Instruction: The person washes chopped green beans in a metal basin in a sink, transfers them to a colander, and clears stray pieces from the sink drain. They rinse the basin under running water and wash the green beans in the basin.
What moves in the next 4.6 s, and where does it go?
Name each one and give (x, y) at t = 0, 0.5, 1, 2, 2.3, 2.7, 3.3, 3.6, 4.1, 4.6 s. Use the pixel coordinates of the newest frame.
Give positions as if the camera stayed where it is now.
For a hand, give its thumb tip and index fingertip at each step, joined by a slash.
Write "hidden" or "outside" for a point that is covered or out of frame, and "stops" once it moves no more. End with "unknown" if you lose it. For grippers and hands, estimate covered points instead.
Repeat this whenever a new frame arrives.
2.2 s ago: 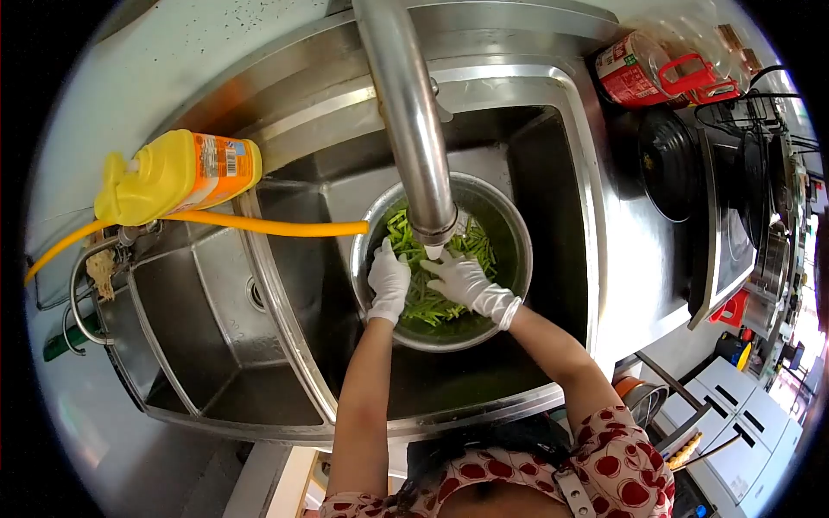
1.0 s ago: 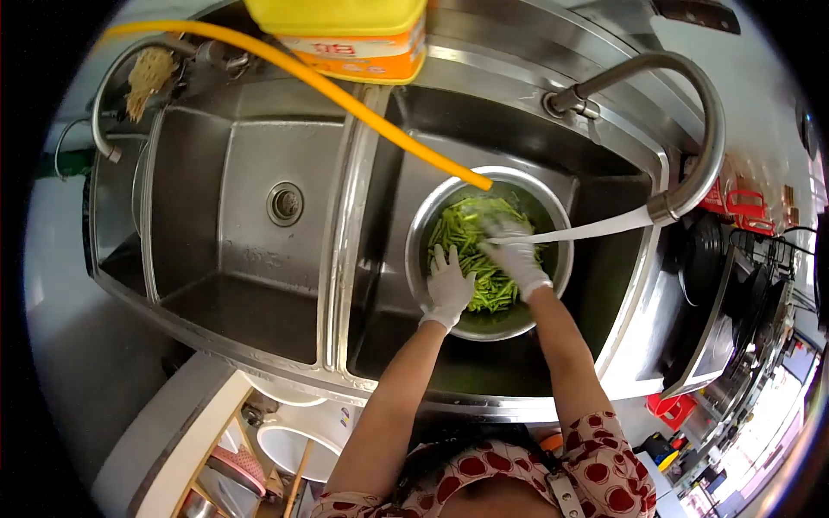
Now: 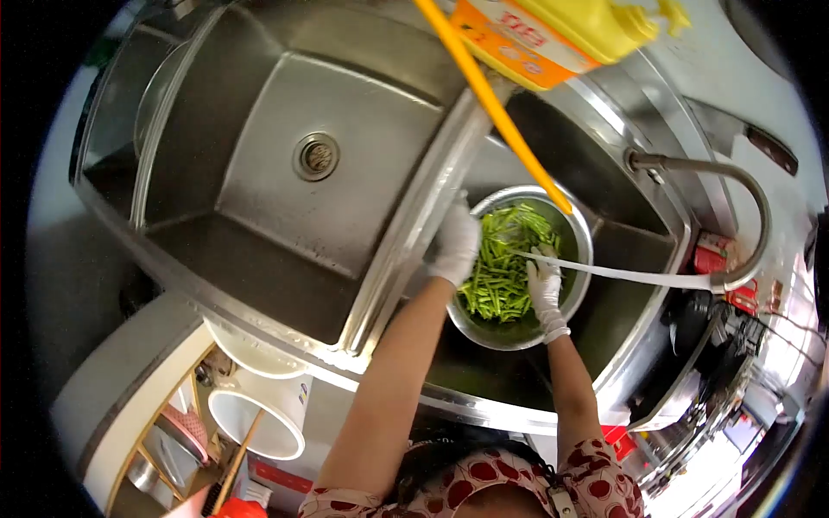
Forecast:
pile of chopped green beans: (508, 263) (518, 264) (520, 267) (524, 268) (524, 268) (524, 268) (525, 270) (514, 263) stops
green bean piece: hidden hidden (442, 201) (523, 254) (525, 280) (531, 301) hidden hidden hidden hidden
left hand: (465, 208)/(465, 200) (459, 196)/(462, 198) (439, 209)/(437, 207) (525, 255)/(521, 250) (529, 283)/(527, 282) (383, 187)/(371, 180) (518, 298)/(516, 257) (516, 297)/(498, 244) (500, 243)/(483, 214) (512, 248)/(493, 237)
right hand: (527, 264)/(533, 249) (501, 309)/(496, 271) (507, 314)/(508, 285) (544, 266)/(539, 257) (529, 274)/(521, 272) (534, 300)/(531, 298) (534, 302)/(538, 301) (534, 279)/(540, 282) (551, 264)/(562, 264) (520, 263)/(533, 252)

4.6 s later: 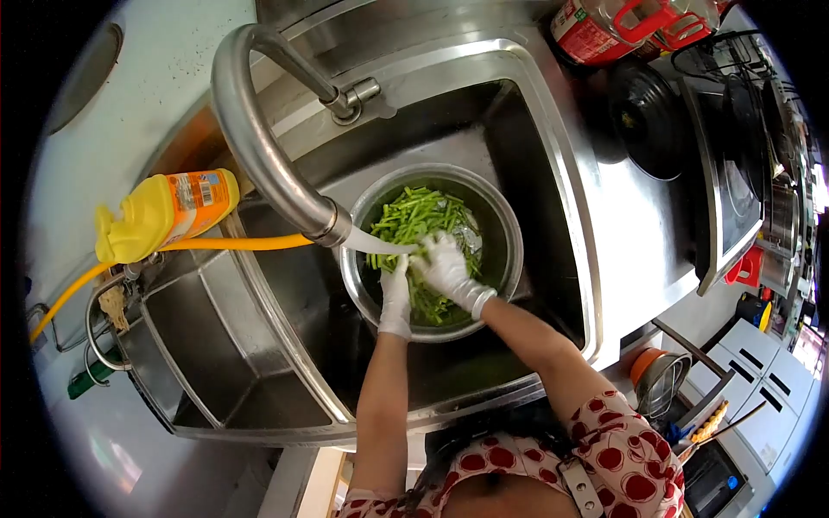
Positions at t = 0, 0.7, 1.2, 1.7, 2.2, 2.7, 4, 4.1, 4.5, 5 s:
left hand: (402, 252)/(393, 251) (401, 264)/(382, 249) (405, 263)/(377, 245) (408, 268)/(376, 248) (409, 270)/(378, 247) (409, 271)/(377, 248) (420, 257)/(387, 245) (408, 258)/(396, 260) (445, 299)/(403, 265) (437, 304)/(424, 275)
right hand: (412, 261)/(420, 237) (445, 247)/(457, 224) (421, 225)/(438, 198) (422, 226)/(427, 214) (420, 183)/(421, 189) (470, 155)/(467, 155) (426, 251)/(441, 221) (415, 262)/(417, 229) (437, 261)/(468, 236) (453, 289)/(431, 252)

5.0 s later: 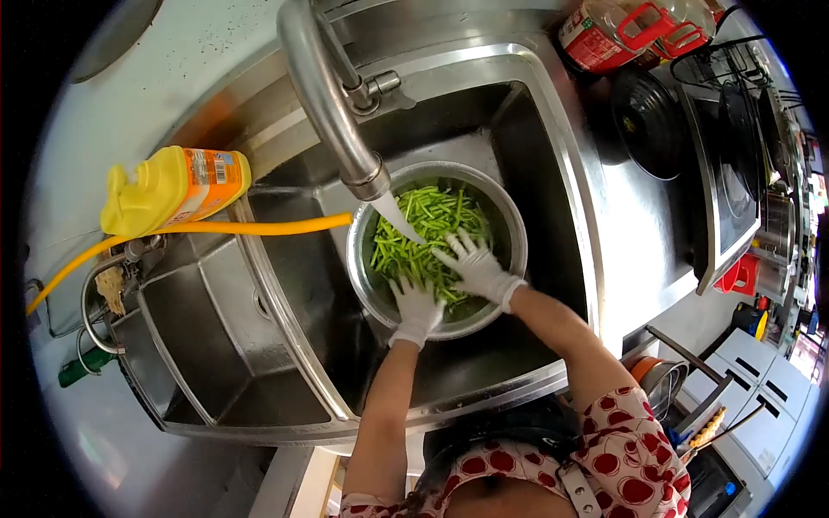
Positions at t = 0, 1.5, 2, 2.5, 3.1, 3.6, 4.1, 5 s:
left hand: (441, 301)/(428, 273) (418, 265)/(410, 252) (406, 256)/(410, 263) (407, 244)/(383, 225) (413, 234)/(399, 222) (434, 294)/(411, 247) (444, 292)/(431, 260) (429, 270)/(420, 245)
right hand: (457, 287)/(437, 249) (449, 253)/(453, 247) (465, 241)/(463, 234) (447, 216)/(466, 196) (415, 239)/(411, 205) (454, 284)/(438, 240) (447, 270)/(435, 230) (437, 263)/(429, 239)

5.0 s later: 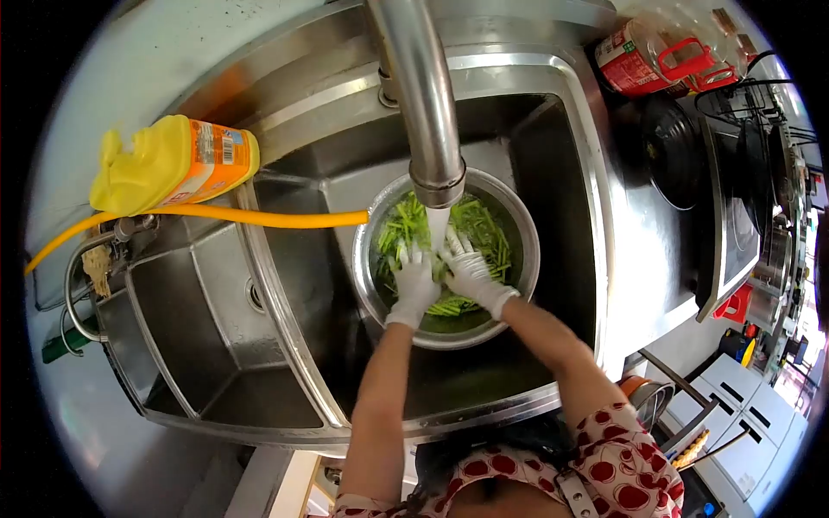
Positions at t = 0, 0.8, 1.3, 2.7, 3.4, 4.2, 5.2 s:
metal faucet lever handle: hidden hidden hidden (447, 75) (423, 65) stops
green bean piece: hidden hidden hidden hidden (487, 215) (451, 256) (429, 345)
left hand: (435, 277)/(428, 250) (444, 294)/(427, 253) (429, 287)/(424, 252) (365, 287)/(351, 280) (372, 293)/(364, 292) (450, 265)/(447, 249) (418, 356)/(420, 348)
right hand: (444, 271)/(438, 245) (439, 255)/(459, 227) (471, 254)/(466, 226) (439, 88)/(421, 65) (492, 220)/(489, 214) (460, 264)/(455, 260) (446, 333)/(438, 323)

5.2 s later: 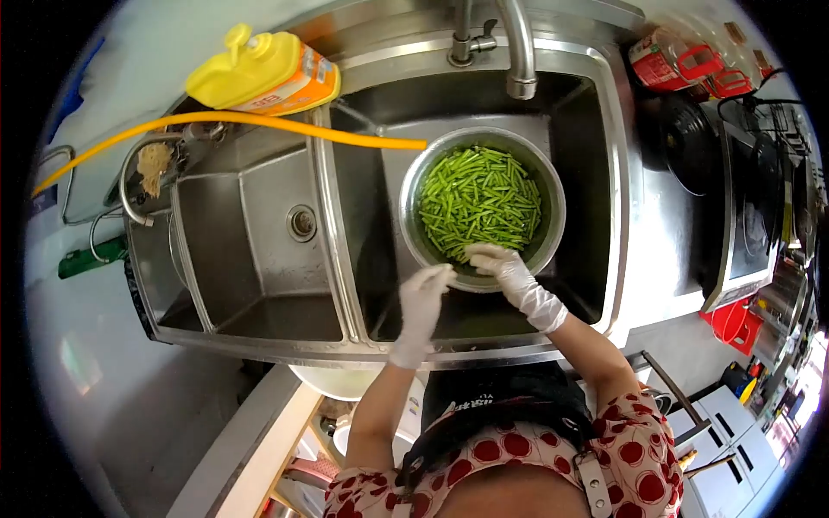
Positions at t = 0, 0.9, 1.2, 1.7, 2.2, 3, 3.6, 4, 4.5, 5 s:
round metal colander: (482, 210) (482, 210) (482, 210) (482, 210) (482, 210) (481, 210) (481, 213) (485, 218) (497, 223) (508, 233)
pile of chopped green beans: (479, 203) (479, 203) (481, 202) (482, 202) (482, 201) (482, 204) (484, 209) (489, 214) (501, 224) (510, 242)
left hand: (447, 273)/(449, 268) (449, 240)/(451, 232) (438, 261)/(446, 252) (461, 239)/(452, 230) (470, 232)/(463, 228) (406, 231)/(401, 223) (409, 234)/(406, 237) (406, 242)/(405, 246) (397, 251)/(402, 258) (394, 259)/(394, 262)
right hand: (474, 257)/(468, 250) (487, 245)/(476, 233) (509, 259)/(494, 242) (507, 265)/(497, 244) (507, 266)/(497, 247) (551, 209)/(565, 195) (558, 203)/(561, 202) (567, 207)/(570, 205) (601, 226)/(602, 226) (634, 270)/(629, 272)

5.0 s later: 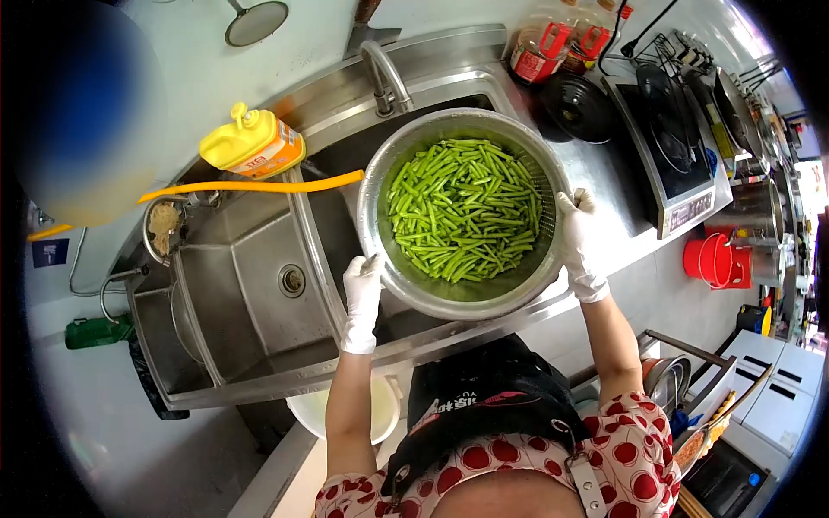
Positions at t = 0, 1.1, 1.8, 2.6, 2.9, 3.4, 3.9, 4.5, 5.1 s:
pile of chopped green beans: (464, 210) (479, 213) (481, 215) (489, 208) stops
left hand: (380, 254)/(381, 259) (410, 267)/(404, 258) (446, 251)/(444, 245) (440, 257)/(433, 244) stops
right hand: (563, 193)/(561, 198) (557, 168)/(555, 178) (545, 190)/(546, 188) (509, 217)/(503, 210) (508, 215)/(505, 209) (503, 212)/(503, 208) (508, 207)/(508, 205) (508, 215)/(504, 207) (510, 198)/(509, 198)

